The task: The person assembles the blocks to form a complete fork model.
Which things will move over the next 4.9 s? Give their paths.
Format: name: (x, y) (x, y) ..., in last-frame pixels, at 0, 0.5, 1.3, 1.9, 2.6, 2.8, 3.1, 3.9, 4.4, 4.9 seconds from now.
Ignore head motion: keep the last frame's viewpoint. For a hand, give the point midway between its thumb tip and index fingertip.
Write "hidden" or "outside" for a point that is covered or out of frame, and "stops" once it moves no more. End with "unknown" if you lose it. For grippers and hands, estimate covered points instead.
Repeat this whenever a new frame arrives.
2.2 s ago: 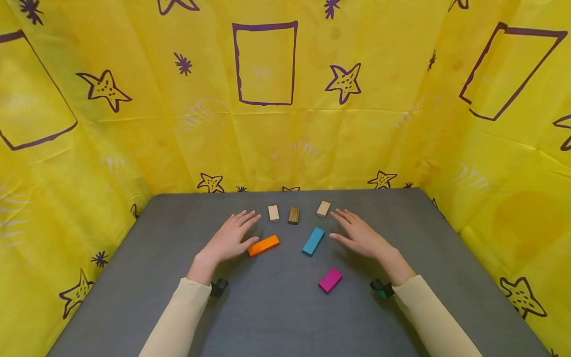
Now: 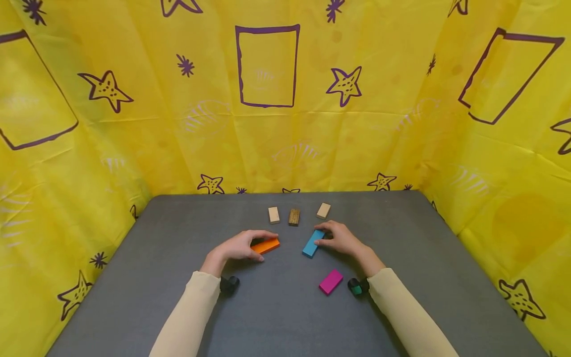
orange block: (265, 246) (265, 247) (264, 249) (266, 251) (269, 252) (269, 252) (271, 252) (278, 250) (281, 249) (285, 254)
left hand: (267, 249) (263, 249) (259, 249) (262, 251) (267, 253) (268, 254) (269, 253) (275, 251) (279, 251) (282, 255)

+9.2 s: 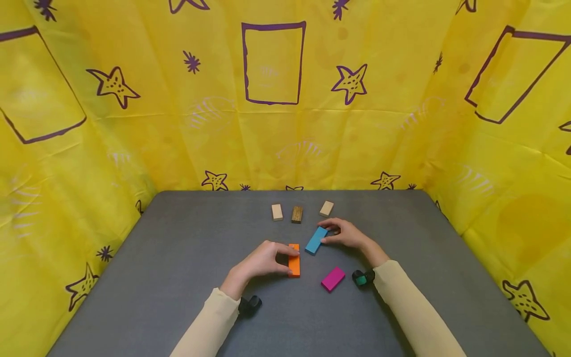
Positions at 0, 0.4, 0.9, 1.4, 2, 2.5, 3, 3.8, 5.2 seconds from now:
blue block: (317, 240) (316, 240) (317, 240) (316, 239) (317, 238) (318, 237) (317, 235) (308, 233) (298, 234)

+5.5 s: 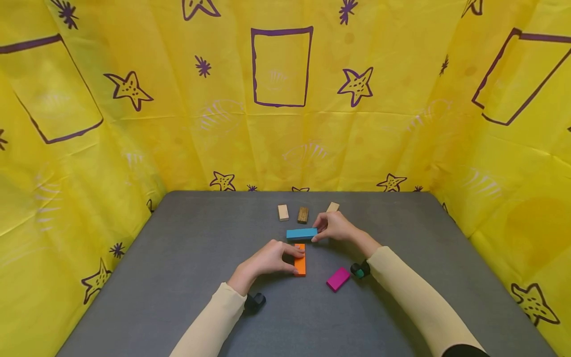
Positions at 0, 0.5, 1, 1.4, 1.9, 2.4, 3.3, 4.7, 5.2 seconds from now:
right hand: (311, 237) (309, 239) (308, 241) (308, 242) (308, 243) (308, 244) (307, 243) (325, 246) (336, 261)

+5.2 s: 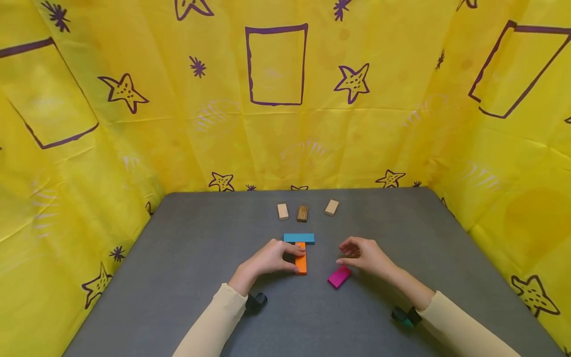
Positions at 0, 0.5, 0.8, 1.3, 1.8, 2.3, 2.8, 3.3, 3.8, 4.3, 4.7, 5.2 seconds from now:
magenta block: (339, 277) (339, 277) (338, 277) (338, 277) (336, 277) (335, 278) (334, 279) (334, 278) (331, 277) (324, 277) (318, 278) (312, 281)
right hand: (336, 259) (341, 273) (339, 276) (336, 276) (333, 278) (329, 281) (330, 283) (331, 283) (327, 282) (320, 282) (313, 282) (308, 286)

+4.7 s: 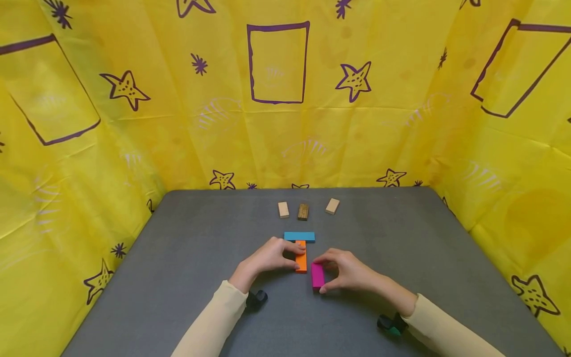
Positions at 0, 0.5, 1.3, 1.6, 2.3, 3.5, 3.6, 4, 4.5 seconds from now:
magenta block: (318, 277) (313, 279) (306, 282) (304, 283) stops
right hand: (313, 280) (308, 284) (302, 288) stops

